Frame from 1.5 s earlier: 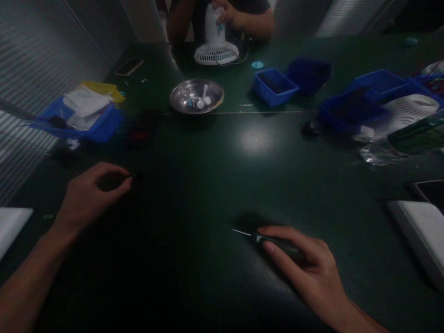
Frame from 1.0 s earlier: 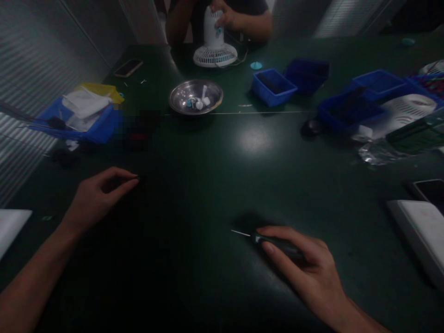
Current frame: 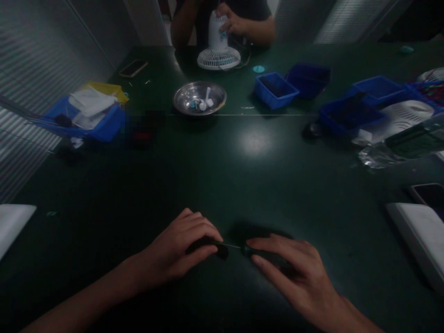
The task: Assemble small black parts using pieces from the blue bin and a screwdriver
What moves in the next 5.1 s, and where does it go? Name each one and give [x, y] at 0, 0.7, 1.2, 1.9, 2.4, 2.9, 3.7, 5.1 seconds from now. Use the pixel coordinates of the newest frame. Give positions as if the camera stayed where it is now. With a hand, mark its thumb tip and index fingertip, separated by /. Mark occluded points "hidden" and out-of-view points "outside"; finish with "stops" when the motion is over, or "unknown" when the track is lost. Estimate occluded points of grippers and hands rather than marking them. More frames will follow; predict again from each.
dark-handled screwdriver: [261, 253] [270, 243] [271, 243] [271, 244] [271, 244] [270, 243] [270, 243] [260, 254]
small black plastic part: [220, 250] [218, 244] [186, 205] [114, 174] [114, 174] [114, 174] [117, 174] [220, 242]
tiny green circuit board: [220, 235] [225, 227] [192, 194] hidden hidden hidden hidden hidden
left hand: [213, 246]/[221, 245] [209, 245]/[226, 229] [176, 212]/[188, 206] [106, 170]/[106, 161] [105, 169]/[101, 166] [103, 171]/[100, 164] [109, 177]/[110, 171] [210, 247]/[227, 231]
right hand: [257, 259]/[247, 249] [268, 245]/[260, 239] [270, 243]/[262, 236] [270, 244]/[261, 237] [270, 243]/[261, 237] [270, 243]/[261, 237] [269, 243]/[262, 236] [258, 261]/[247, 250]

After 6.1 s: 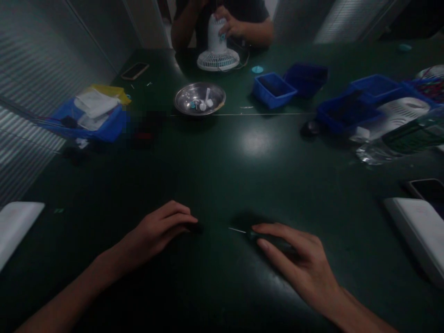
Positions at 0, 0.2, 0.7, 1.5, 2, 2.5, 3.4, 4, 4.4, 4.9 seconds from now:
dark-handled screwdriver: [264, 239] [264, 240] [264, 247] [269, 259] [267, 259] [268, 256] [266, 260] [263, 267] [262, 266] [266, 269]
small black plastic part: [196, 227] [182, 218] [177, 215] [152, 203] [152, 209] [152, 209] [152, 209] [153, 210] [155, 205] [158, 201]
left hand: [182, 226]/[197, 223] [171, 219]/[185, 213] [168, 221]/[179, 212] [144, 211]/[153, 197] [133, 209]/[136, 189] [149, 217]/[154, 203] [152, 233]/[165, 217] [148, 218]/[149, 204] [149, 212]/[150, 196] [154, 210]/[157, 193]
right hand: [262, 243]/[253, 232] [263, 244]/[253, 233] [261, 254]/[252, 239] [261, 269]/[253, 245] [262, 270]/[254, 244] [261, 267]/[253, 241] [260, 268]/[251, 246] [259, 278]/[251, 254] stops

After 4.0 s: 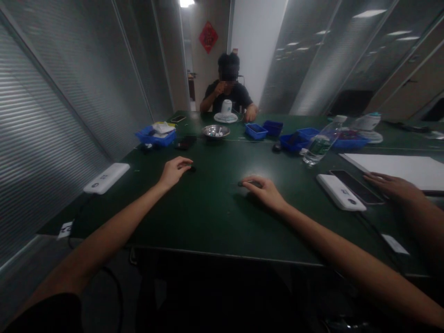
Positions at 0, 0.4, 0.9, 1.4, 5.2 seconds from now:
small black plastic part: [192, 169] [192, 170] [193, 170] [177, 166] [161, 169]
left hand: [193, 167]/[193, 164] [193, 166]/[192, 162] [193, 169]/[194, 164] [177, 166]/[180, 162] unknown

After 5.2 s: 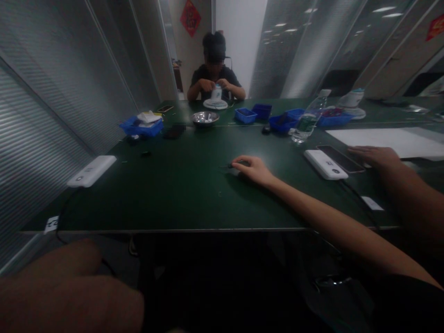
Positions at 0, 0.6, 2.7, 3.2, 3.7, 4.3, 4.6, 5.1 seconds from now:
small black plastic part: [146, 154] [146, 154] [146, 154] [146, 154] [146, 154] [146, 154] [183, 154] [211, 172]

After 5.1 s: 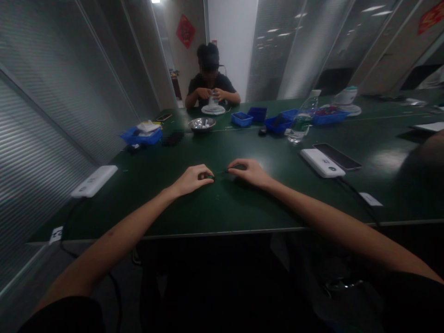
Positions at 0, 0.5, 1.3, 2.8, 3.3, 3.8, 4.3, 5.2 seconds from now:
dark-handled screwdriver: [234, 169] [231, 173] [231, 173] [233, 169] [232, 167] [257, 135] [269, 133] [255, 135]
small black plastic part: [209, 177] [211, 177] [212, 177] [215, 186] [215, 188] [173, 166] [154, 161] [155, 161]
left hand: [213, 182]/[214, 179] [213, 180]/[215, 177] [211, 180]/[216, 177] [204, 175]/[212, 168] [214, 189]/[218, 189] [174, 168]/[176, 166] [158, 163]/[159, 160] [153, 159]/[151, 160]
right hand: [230, 171]/[228, 170] [228, 174]/[224, 172] [227, 175]/[223, 173] [233, 170]/[230, 167] [233, 167]/[233, 168] [255, 130]/[260, 135] [281, 124]/[276, 131] [260, 130]/[259, 137]

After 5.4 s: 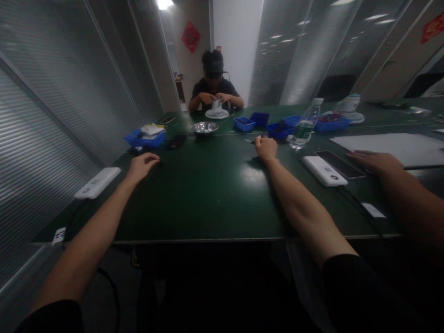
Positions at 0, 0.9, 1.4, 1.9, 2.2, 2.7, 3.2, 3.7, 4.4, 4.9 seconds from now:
dark-handled screwdriver: [256, 142] [255, 143] [246, 156] [236, 175] [235, 175] [226, 182] [226, 186] [224, 187] [230, 173] [230, 173]
small black plastic part: [160, 163] [160, 163] [155, 166] [154, 168] [154, 168] [204, 186] [204, 190] [208, 192] [207, 194] [162, 167]
left hand: [161, 161]/[159, 161] [152, 162]/[151, 161] [157, 167]/[156, 164] [157, 168]/[154, 164] [157, 168]/[157, 166] [203, 188]/[207, 185] [205, 192]/[208, 188] [207, 192]/[212, 190] [205, 195]/[211, 191] [164, 170]/[165, 166]
right hand: [259, 137]/[259, 144] [258, 138]/[259, 145] [244, 149]/[246, 157] [233, 166]/[240, 178] [230, 168]/[239, 179] [220, 185]/[227, 185] [219, 189]/[227, 188] [217, 191]/[223, 188] [223, 173]/[230, 180] [223, 173]/[229, 180]

